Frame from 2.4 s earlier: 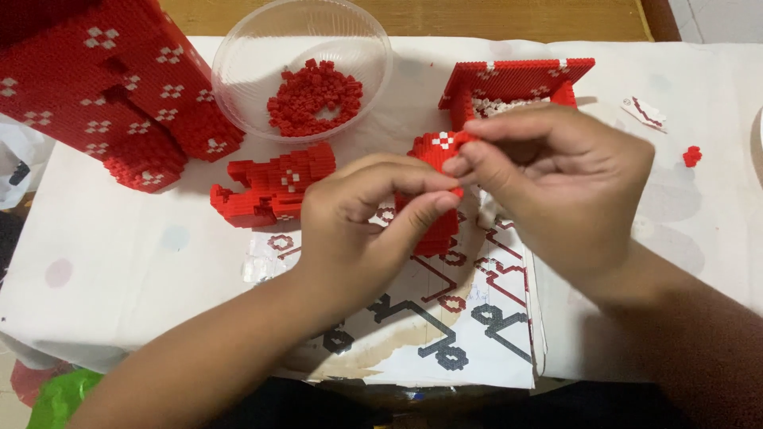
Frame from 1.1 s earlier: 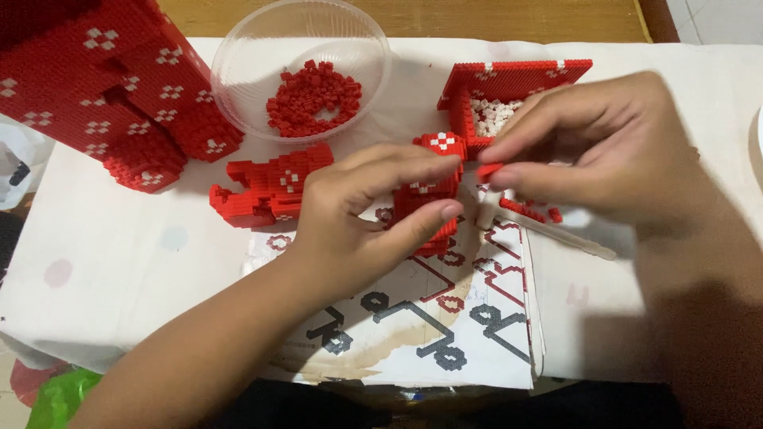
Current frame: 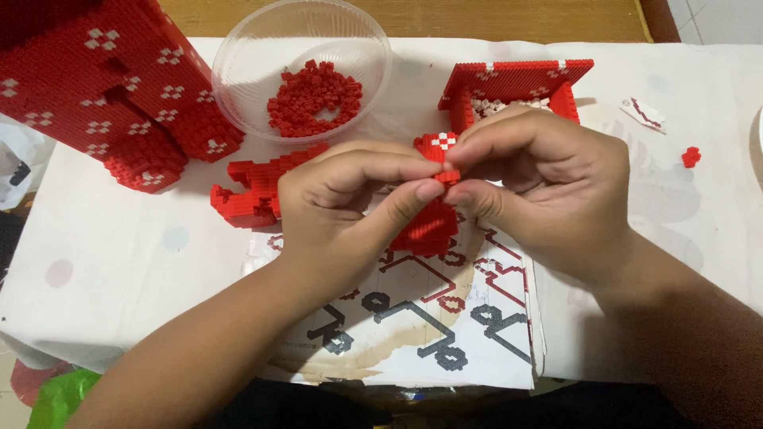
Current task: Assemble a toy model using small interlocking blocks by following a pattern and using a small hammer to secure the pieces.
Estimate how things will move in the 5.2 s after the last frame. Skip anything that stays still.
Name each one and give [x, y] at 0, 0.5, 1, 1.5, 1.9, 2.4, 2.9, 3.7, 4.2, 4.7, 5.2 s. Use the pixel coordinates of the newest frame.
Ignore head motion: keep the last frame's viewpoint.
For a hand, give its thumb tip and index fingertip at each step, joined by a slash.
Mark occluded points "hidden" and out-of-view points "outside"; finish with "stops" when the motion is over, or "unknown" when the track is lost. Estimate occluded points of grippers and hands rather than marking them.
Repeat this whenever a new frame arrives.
small clump of red bricks: [448, 178] [449, 186] [450, 185] [490, 136] [454, 191] [543, 201] hidden hidden hidden hidden hidden
small clump of red bricks: hidden hidden hidden hidden hidden hidden [594, 172] [519, 176] [441, 173] [446, 192] [448, 204]
left hand: [438, 190]/[434, 170] [439, 193]/[432, 179] [441, 193]/[432, 184] [448, 202]/[445, 202] [442, 185]/[439, 162] [442, 193]/[449, 175] [442, 190]/[447, 178] [441, 198]/[448, 179] [436, 188]/[433, 165] [438, 205]/[428, 186] [442, 209]/[435, 202]
right hand: [449, 196]/[460, 161] [458, 186]/[462, 173] [456, 184]/[464, 174] [481, 139]/[492, 139] [459, 207]/[459, 188] [559, 194]/[558, 206] [592, 178]/[600, 185] [515, 202]/[513, 170] [448, 194]/[455, 155] [448, 202]/[457, 182] [445, 197]/[461, 193]

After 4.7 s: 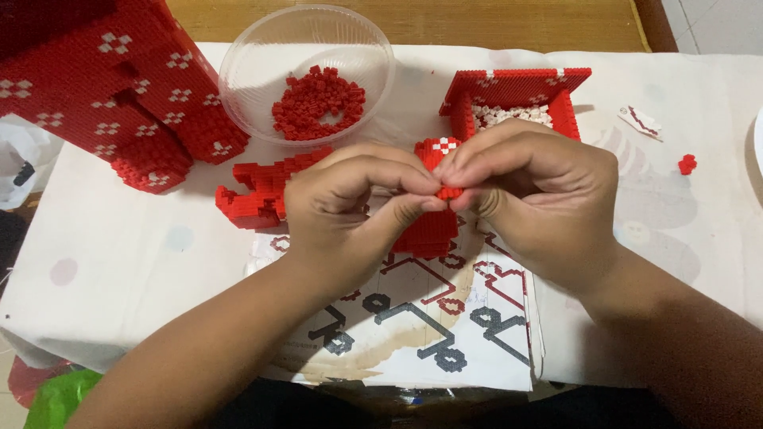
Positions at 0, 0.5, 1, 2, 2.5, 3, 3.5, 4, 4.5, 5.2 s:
small clump of red bricks: [448, 192] [450, 203] [449, 194] [453, 179] [454, 177] [448, 175] [452, 196] [459, 211] [464, 215] [461, 209]
left hand: [440, 204]/[431, 186] [444, 208]/[438, 201] [441, 200]/[434, 189] [443, 193]/[437, 168] [435, 191]/[437, 170] [442, 187]/[437, 169] [441, 201]/[438, 185] [444, 214]/[443, 201] [453, 221]/[448, 214] [449, 212]/[440, 207]
right hand: [450, 202]/[459, 182] [447, 197]/[462, 193] [452, 198]/[458, 178] [458, 182]/[458, 161] [454, 195]/[456, 162] [452, 192]/[462, 161] [450, 200]/[462, 188] [463, 229]/[472, 195] [453, 211]/[476, 204] [466, 211]/[471, 195]

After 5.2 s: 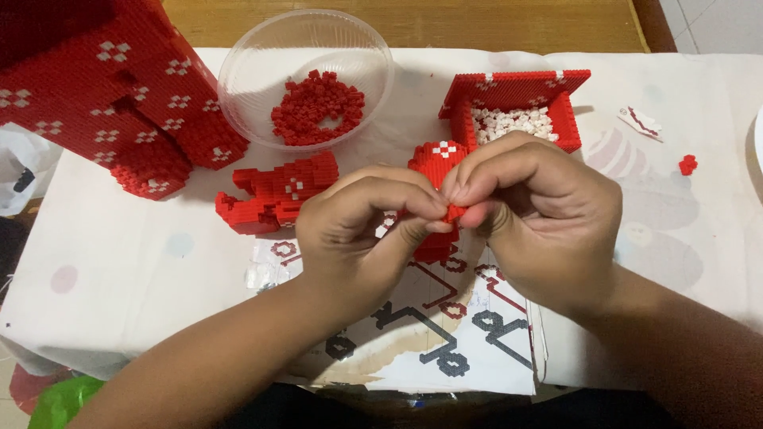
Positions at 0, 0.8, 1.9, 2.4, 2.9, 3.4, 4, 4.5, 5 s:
small clump of red bricks: [455, 213] [451, 206] [452, 208] [465, 193] [439, 176] [563, 222] hidden hidden hidden
left hand: [443, 216]/[435, 212] [442, 210]/[432, 208] [443, 213]/[436, 208] [461, 227]/[462, 228] [433, 187]/[425, 175] [435, 188]/[436, 178] [427, 177]/[427, 175] [425, 182]/[425, 179] [431, 182]/[433, 180]
right hand: [461, 215]/[466, 199] [458, 205]/[459, 181] [459, 199]/[466, 192] [464, 178]/[474, 182] [448, 185]/[449, 151] [585, 229]/[565, 238] [616, 65]/[620, 69] [581, 56]/[589, 78] [575, 54]/[581, 76]

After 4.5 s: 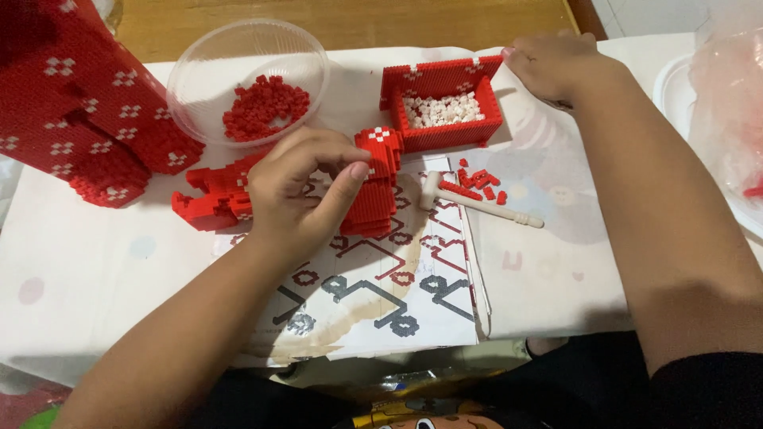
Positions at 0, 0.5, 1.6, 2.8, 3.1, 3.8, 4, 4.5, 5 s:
hollow red block model with white flower marks: [372, 184] [372, 184] [372, 184] [415, 194] [403, 196] [361, 186] [357, 193] [369, 183] [373, 188]
left hand: [361, 163]/[362, 161] [365, 162]/[368, 161] [386, 272]/[388, 112] [359, 216]/[380, 124] [377, 233]/[392, 141] [400, 246]/[356, 156] [364, 211]/[375, 179] [348, 180]/[377, 180] [393, 225]/[385, 156]
right hand: [508, 49]/[520, 69] [503, 48]/[514, 68] [446, 205]/[467, 210] [417, 248]/[416, 164] [414, 257]/[406, 168] [434, 237]/[423, 183] [422, 248]/[412, 209] [432, 215]/[426, 198] [423, 239]/[427, 208]

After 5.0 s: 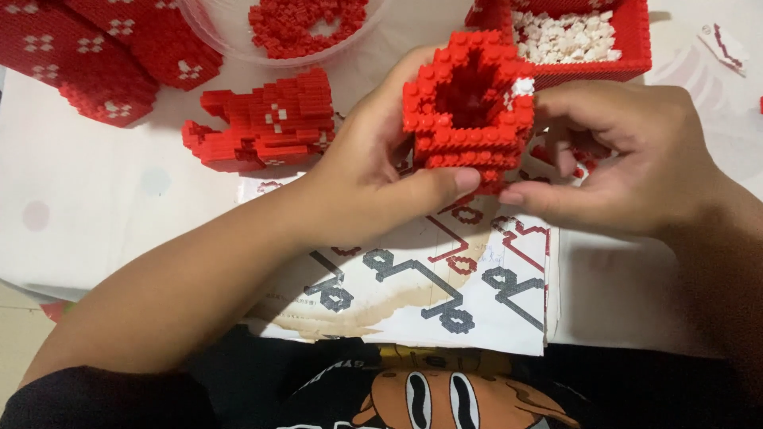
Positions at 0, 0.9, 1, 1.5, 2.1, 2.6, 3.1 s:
hollow red block model with white flower marks: [467, 111] [432, 102] [434, 100] [429, 97] [435, 94] [426, 88] [434, 90]
single tiny red brick: hidden hidden hidden hidden hidden [579, 155] [526, 243]
left hand: [477, 170]/[484, 57] [476, 170]/[443, 36] [477, 169]/[443, 31] [477, 170]/[455, 32] [477, 166]/[447, 58] [476, 145]/[434, 51] [481, 153]/[443, 65]
right hand: [501, 189]/[516, 147] [527, 163]/[523, 159] [533, 155]/[522, 157] [600, 123]/[599, 122] [575, 147]/[576, 143] [571, 166]/[577, 152] [523, 255]/[516, 248]

